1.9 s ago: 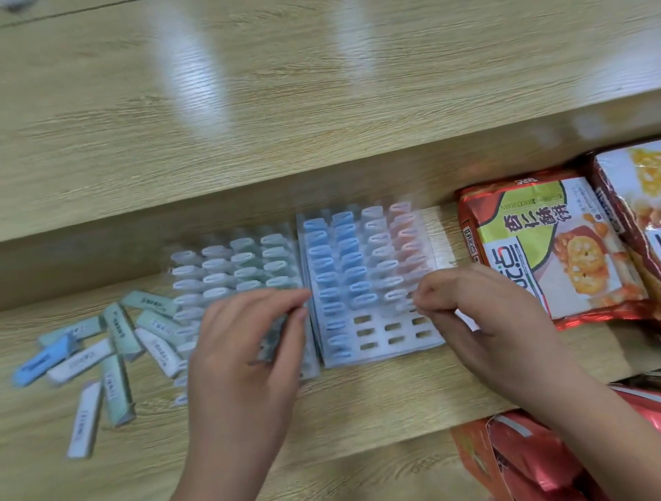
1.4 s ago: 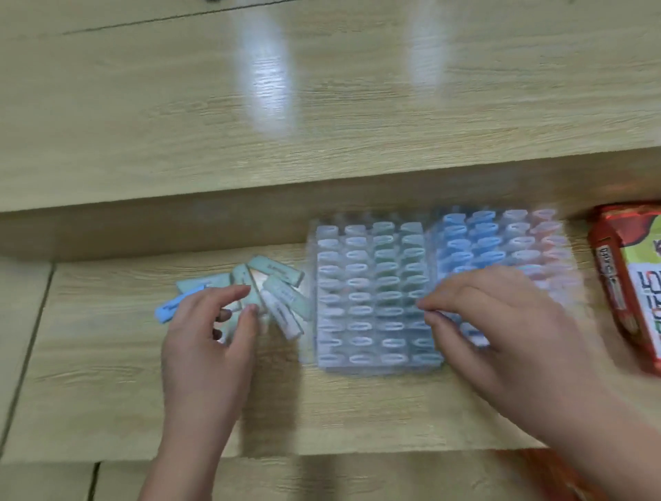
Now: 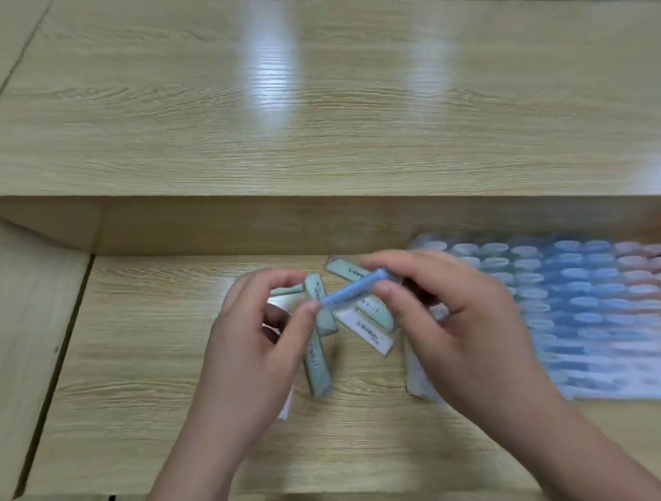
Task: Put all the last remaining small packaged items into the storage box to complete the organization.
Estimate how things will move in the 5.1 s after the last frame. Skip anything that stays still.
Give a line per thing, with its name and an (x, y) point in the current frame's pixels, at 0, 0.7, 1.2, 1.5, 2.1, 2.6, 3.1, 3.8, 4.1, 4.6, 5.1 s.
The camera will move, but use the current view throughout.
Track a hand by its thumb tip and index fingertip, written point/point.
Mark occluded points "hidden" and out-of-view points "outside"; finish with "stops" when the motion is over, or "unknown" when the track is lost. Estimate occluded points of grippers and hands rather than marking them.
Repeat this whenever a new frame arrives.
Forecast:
blue wrapped packet: (353, 289) (501, 304) outside (644, 338) (627, 349) stops
white wrapped packet: hidden (385, 313) (625, 323) (658, 316) outside outside hidden hidden hidden hidden hidden
white wrapped packet: (285, 405) (285, 405) (285, 405) (285, 405) (285, 405) (285, 405) (285, 405) (285, 405) (286, 374) (278, 362) (660, 374)
green wrapped packet: (315, 364) (315, 364) (315, 364) (315, 364) (315, 364) (315, 364) (315, 364) (315, 364) (315, 364) (358, 371) outside
left hand: (313, 305)/(308, 286) (367, 296)/(378, 273) (554, 334)/(565, 301) (608, 347)/(630, 316) (646, 354)/outside (653, 357)/outside (559, 363)/(575, 340) (289, 391)/(271, 362) (296, 388)/(281, 375) (284, 368)/(278, 355) (630, 388)/outside
right hand: (381, 286)/(363, 264) (520, 290)/(525, 265) outside outside (648, 354)/(636, 340) outside (648, 377)/(638, 364) (328, 389)/(339, 355) (297, 371)/(320, 333) (357, 386)/(349, 369) outside

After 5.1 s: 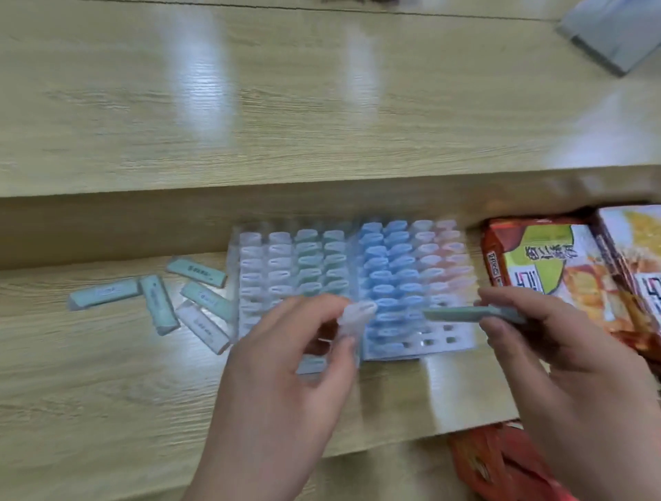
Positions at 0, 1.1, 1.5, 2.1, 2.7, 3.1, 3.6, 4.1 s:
white wrapped packet: (354, 322) (418, 337) (417, 342) (425, 341) (425, 341) (425, 341) (425, 341) hidden
green wrapped packet: (472, 314) (486, 334) (487, 334) (477, 317) (486, 314) (481, 334) (472, 334) hidden
left hand: (352, 339)/(362, 314) (408, 354)/(413, 338) (403, 366)/(403, 352) (370, 362)/(350, 330) (368, 365)/(352, 330) (372, 360)/(358, 327) (291, 358)/(281, 323) (124, 365)/(105, 320)
right hand: (487, 324)/(481, 293) (506, 329)/(489, 304) (505, 329)/(493, 301) (491, 324)/(496, 299) (499, 316)/(491, 300) (502, 338)/(488, 323) (492, 338)/(476, 322) (450, 342)/(438, 310)

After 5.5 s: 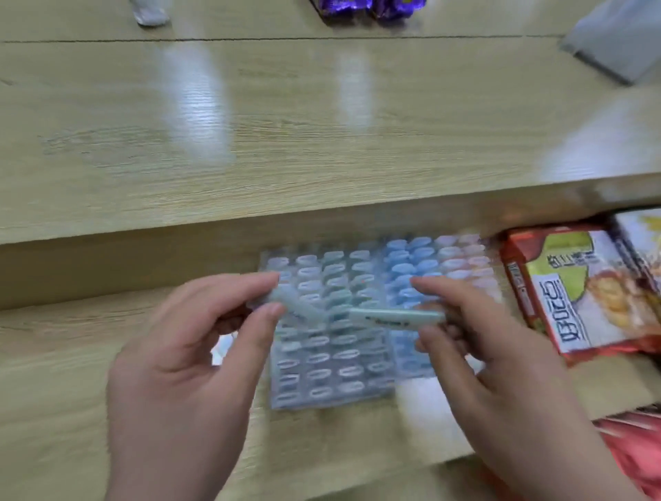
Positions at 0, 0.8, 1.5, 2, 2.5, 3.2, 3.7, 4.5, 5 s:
green wrapped packet: (292, 304) (511, 334) (531, 317) (537, 310) (504, 321) (498, 324) stops
green wrapped packet: (397, 318) (536, 325) (503, 339) stops
green wrapped packet: (230, 291) (230, 291) (230, 291) (230, 291) (230, 291) (230, 291) (230, 291) (151, 322) (458, 298)
green wrapped packet: (237, 318) (237, 318) (237, 318) (237, 318) (237, 318) (237, 318) (237, 318) (205, 349) (574, 323)
left hand: (276, 309)/(275, 275) (495, 340)/(516, 320) (525, 329)/(536, 293) (480, 331)/(494, 309) (470, 342)/(468, 324) (207, 373)/(210, 347) (195, 323)/(200, 284) (140, 340)/(138, 332) (441, 304)/(452, 284)
right hand: (421, 323)/(409, 288) (549, 326)/(548, 308) (546, 338)/(525, 306) (544, 321)/(554, 308) (518, 326)/(508, 313) (300, 373)/(288, 350) (227, 331)/(225, 293) (198, 365)/(187, 332) (573, 332)/(588, 312)

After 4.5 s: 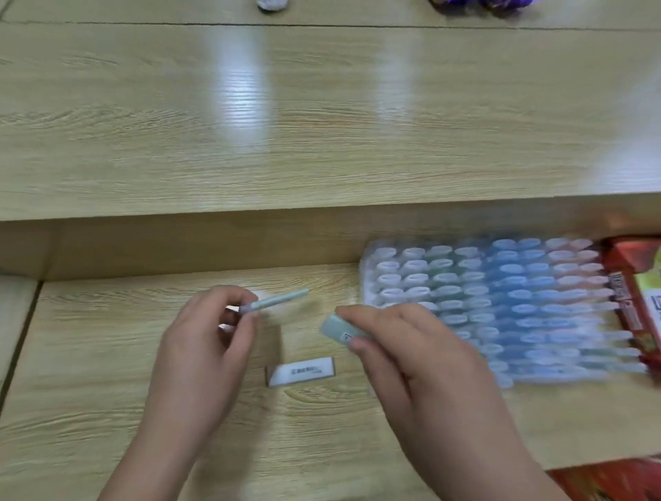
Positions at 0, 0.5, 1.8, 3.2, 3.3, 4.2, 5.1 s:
green wrapped packet: (274, 301) (646, 306) hidden hidden hidden hidden hidden
green wrapped packet: (345, 332) outside (615, 325) (618, 324) (618, 324) hidden hidden
white wrapped packet: (301, 371) (301, 371) (301, 371) (301, 371) (301, 371) (304, 368) outside
left hand: (254, 316)/(259, 309) (621, 310)/(630, 290) (620, 362)/(608, 342) (599, 374)/(605, 362) (616, 375)/(611, 356) (285, 389)/(282, 376) (590, 335)/(587, 317)
right hand: (348, 346)/(333, 313) outside outside/(628, 327) outside/(625, 322) outside/(633, 320) (330, 378)/(335, 359) outside

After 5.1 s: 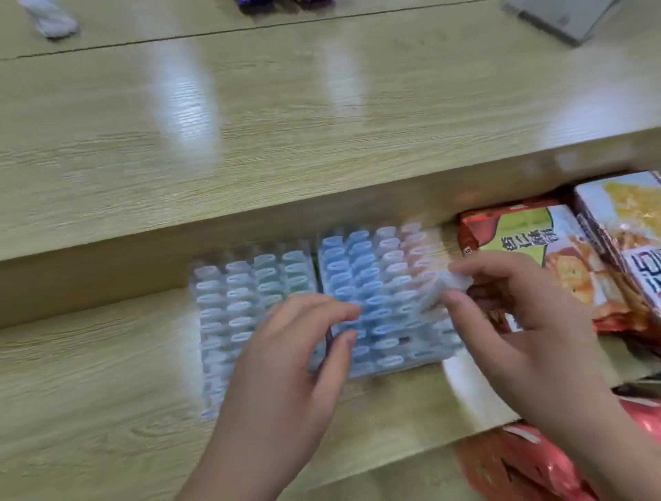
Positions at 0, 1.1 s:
white wrapped packet: (439, 291) (426, 327)
left hand: (348, 330)/(360, 310) (401, 338)/(395, 313)
right hand: (446, 297)/(452, 272) (430, 329)/(425, 319)

